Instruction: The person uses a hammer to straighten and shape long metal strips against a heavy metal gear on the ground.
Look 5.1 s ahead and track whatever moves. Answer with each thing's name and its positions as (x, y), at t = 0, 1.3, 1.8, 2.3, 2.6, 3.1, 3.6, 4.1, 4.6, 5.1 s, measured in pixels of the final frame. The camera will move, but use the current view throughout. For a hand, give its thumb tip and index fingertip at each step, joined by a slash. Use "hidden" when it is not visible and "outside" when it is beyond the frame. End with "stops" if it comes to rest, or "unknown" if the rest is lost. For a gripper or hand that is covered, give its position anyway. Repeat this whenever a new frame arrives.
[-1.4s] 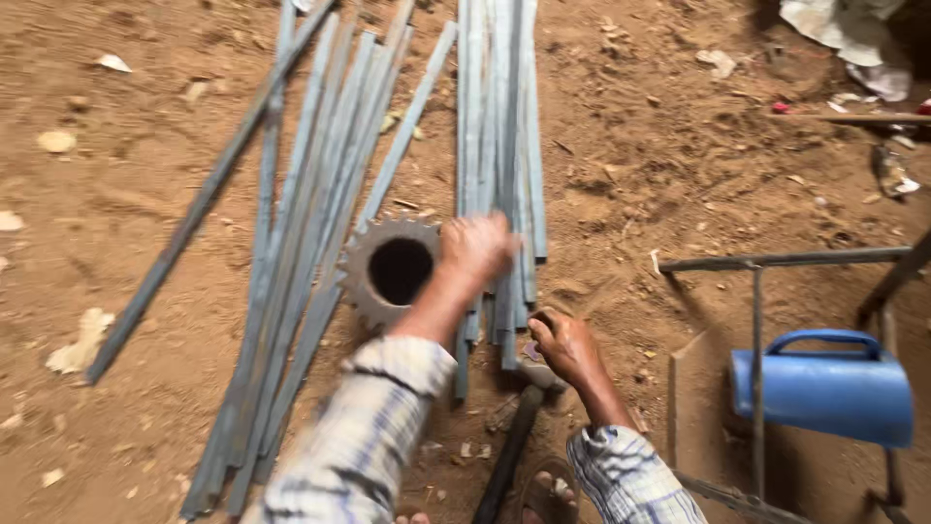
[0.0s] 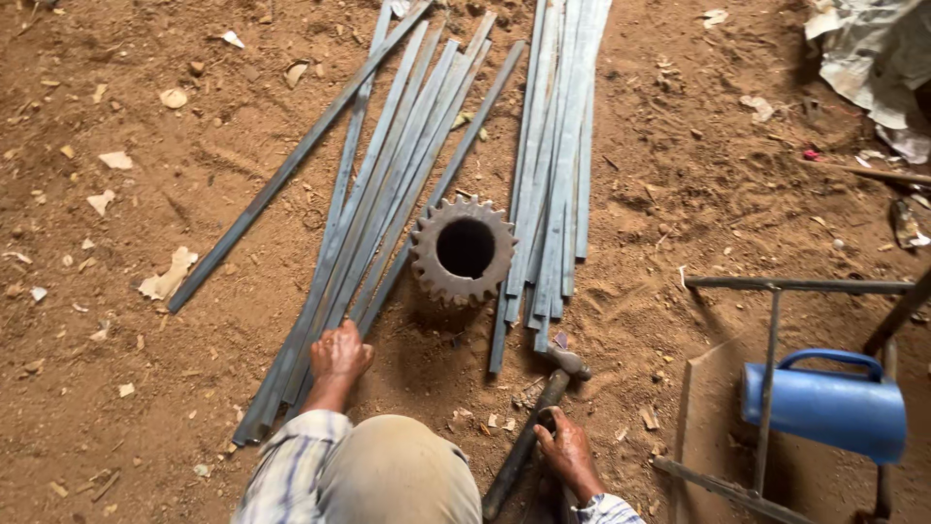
ball-peen hammer: (534, 422) (544, 417) (560, 411) (575, 330) (784, 291) (550, 219) (485, 299) (652, 224) (536, 213) (531, 301)
long flat metal strip: (407, 245) (526, 86) (486, 154) (490, 172) (483, 171) (476, 158) (467, 159) (471, 165) (468, 170) (469, 153)
left hand: (356, 341)/(348, 335) (452, 75)/(556, 86) (490, 268)/(492, 281) (459, 295)/(449, 306) (461, 296)/(454, 306) (453, 296)/(456, 305) (455, 293)/(458, 299) (464, 310)/(459, 320) (462, 325)/(457, 329) (478, 318)/(452, 299)
right hand: (538, 427)/(543, 416) (522, 431)/(535, 432) (544, 418)/(546, 418) (560, 359)/(576, 351) (696, 266)/(771, 253) (547, 274)/(562, 264) (512, 316)/(513, 282) (567, 256)/(585, 249) (522, 273)/(547, 265) (534, 347)/(546, 333)

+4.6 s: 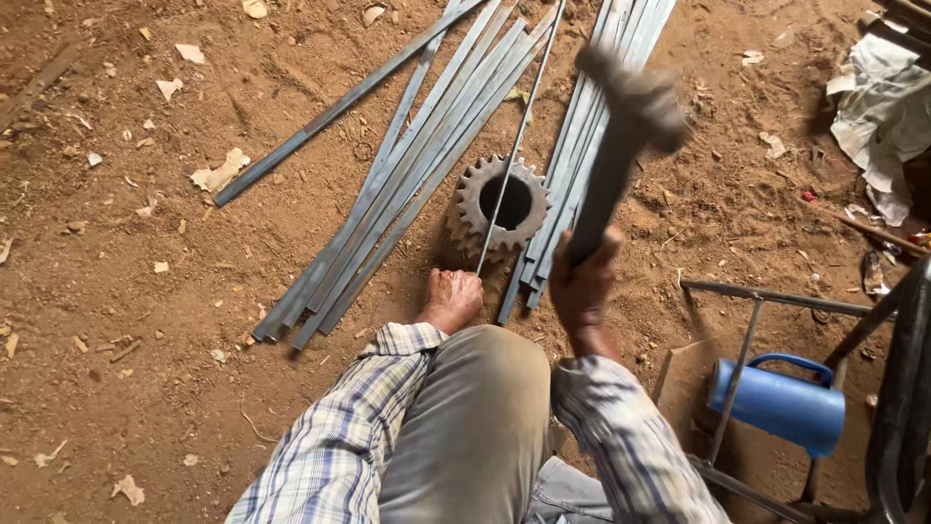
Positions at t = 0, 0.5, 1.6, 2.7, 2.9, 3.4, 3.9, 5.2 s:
ball-peen hammer: (607, 178) (556, 273) (572, 289) (728, 214) (541, 223) (551, 218) (545, 295) (547, 292)
long flat metal strip: (518, 143) (525, 126) (510, 120) (519, 111) (518, 117) (521, 113) (527, 121) (426, 247)
left hand: (475, 288)/(468, 292) (493, 283)/(470, 262) (484, 230)/(483, 256) (486, 237)/(486, 257) (488, 236)/(486, 259) (486, 234)/(476, 250) (488, 251)/(479, 256) (433, 244)/(414, 251)
right hand: (565, 238)/(590, 235) (542, 319)/(556, 308) (545, 314)/(560, 308) (598, 252)/(606, 252) (547, 276)/(555, 251) (554, 266)/(551, 269) (542, 339)/(552, 328) (530, 349)/(547, 336)

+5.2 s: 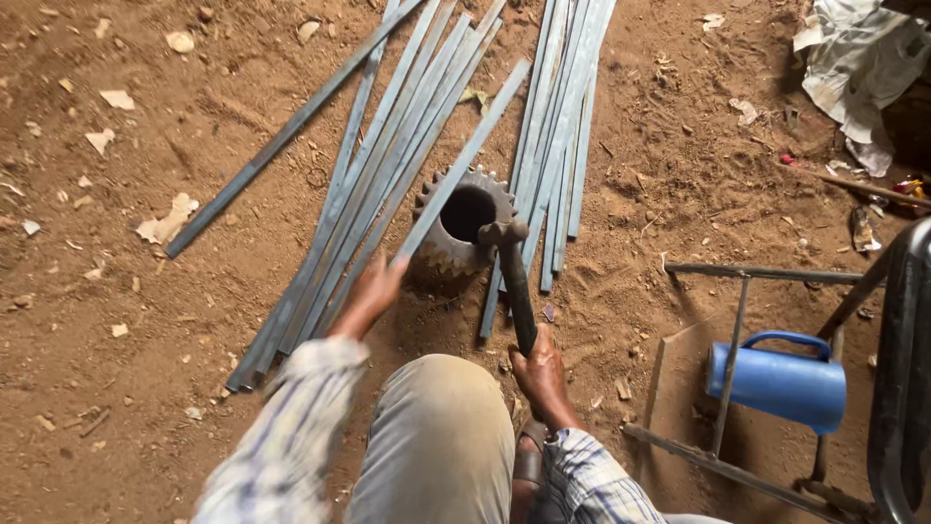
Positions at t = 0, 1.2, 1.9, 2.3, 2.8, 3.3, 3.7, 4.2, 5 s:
ball-peen hammer: (518, 298) (528, 200) (514, 201) (489, 217) (546, 357) (544, 414) (544, 414) (529, 377) (564, 348)
long flat metal strip: (399, 262) (344, 364) (302, 375) (303, 379) (160, 282) (496, 154) (512, 199) (526, 152) (457, 215)
left hand: (403, 260)/(388, 267) (338, 368)/(330, 377) (321, 361)/(316, 370) (318, 365)/(315, 376) (264, 270)/(207, 288) (503, 118)/(471, 80) (493, 199)/(488, 210) (463, 139)/(538, 154) (444, 270)/(446, 273)
right hand: (515, 353)/(531, 338) (526, 239)/(541, 241) (534, 240)/(545, 242) (524, 244)/(536, 244) (531, 328)/(556, 317) (495, 296)/(494, 297) (511, 244)/(499, 262) (549, 294)/(540, 301) (548, 374)/(547, 375)

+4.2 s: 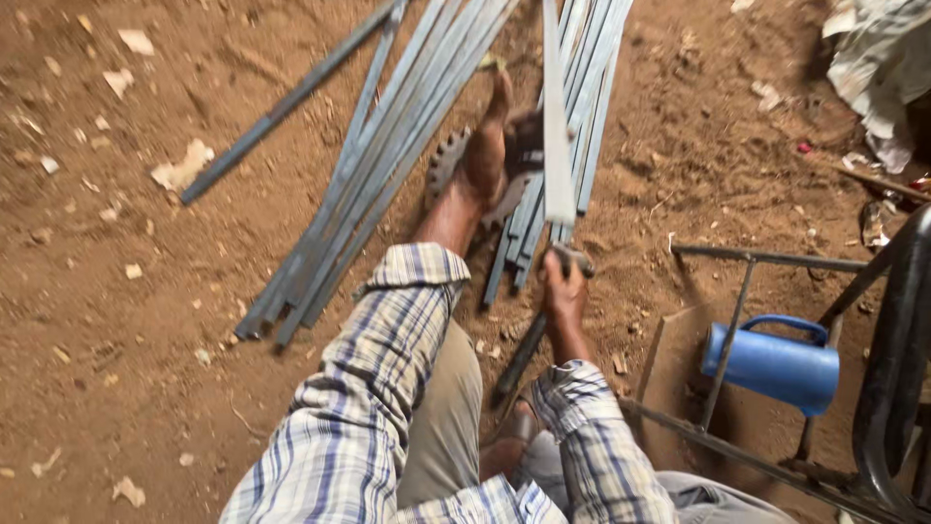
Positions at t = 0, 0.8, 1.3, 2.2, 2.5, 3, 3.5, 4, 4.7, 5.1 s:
ball-peen hammer: (534, 327) (566, 308) (746, 211) (545, 208) (539, 266) (533, 263) (534, 280) (591, 207) (605, 160) (541, 216)
long flat metal strip: (554, 102) (470, 172) (486, 151) (495, 135) (478, 145) (531, 95) (523, 116) (487, 145) (498, 144) (501, 141)
left hand: (494, 81)/(564, 107) (453, 226)/(453, 230) (441, 248)/(452, 266) (438, 235)/(451, 255) (445, 230)/(453, 229) (542, 123)/(572, 147) (498, 142)/(544, 164) (437, 260)/(428, 259) (433, 253)/(435, 249) (443, 254)/(438, 253)
right hand: (555, 256)/(544, 264) (545, 336)/(544, 338) (641, 220)/(693, 203) (539, 277)/(550, 264) (565, 295)/(545, 314) (564, 292)/(539, 324) (556, 291)/(536, 298) (580, 284)/(589, 277) (576, 246)/(585, 243) (544, 278)/(558, 266)

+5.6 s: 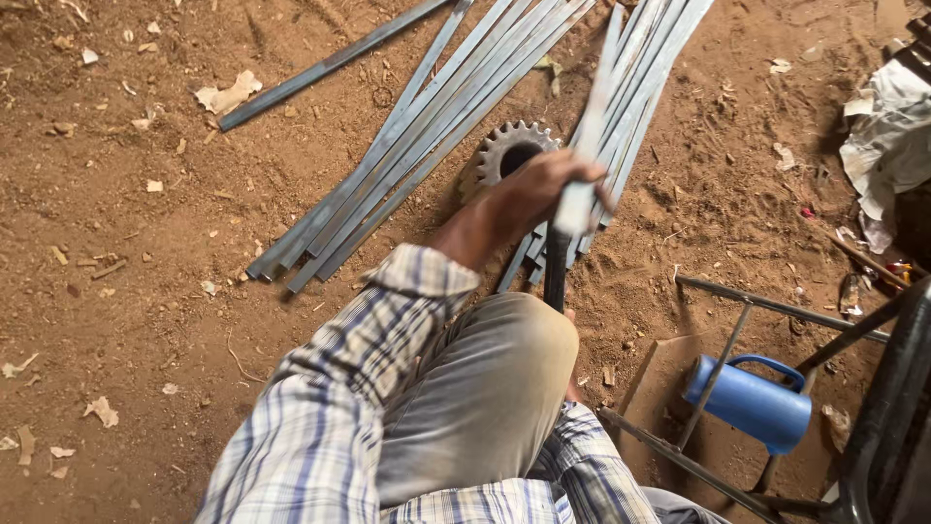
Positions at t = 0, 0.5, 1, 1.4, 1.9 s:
long flat metal strip: (595, 116) (603, 87) (521, 167) (515, 163) (468, 221)
left hand: (590, 172)/(596, 184) (613, 131)/(624, 155) (472, 255)/(469, 267) (475, 223)/(460, 233) (472, 227)/(460, 214)
right hand: (558, 321)/(545, 329) (559, 323)/(546, 330) (554, 316)/(539, 322) (552, 315)/(538, 319) (544, 310)/(550, 310)

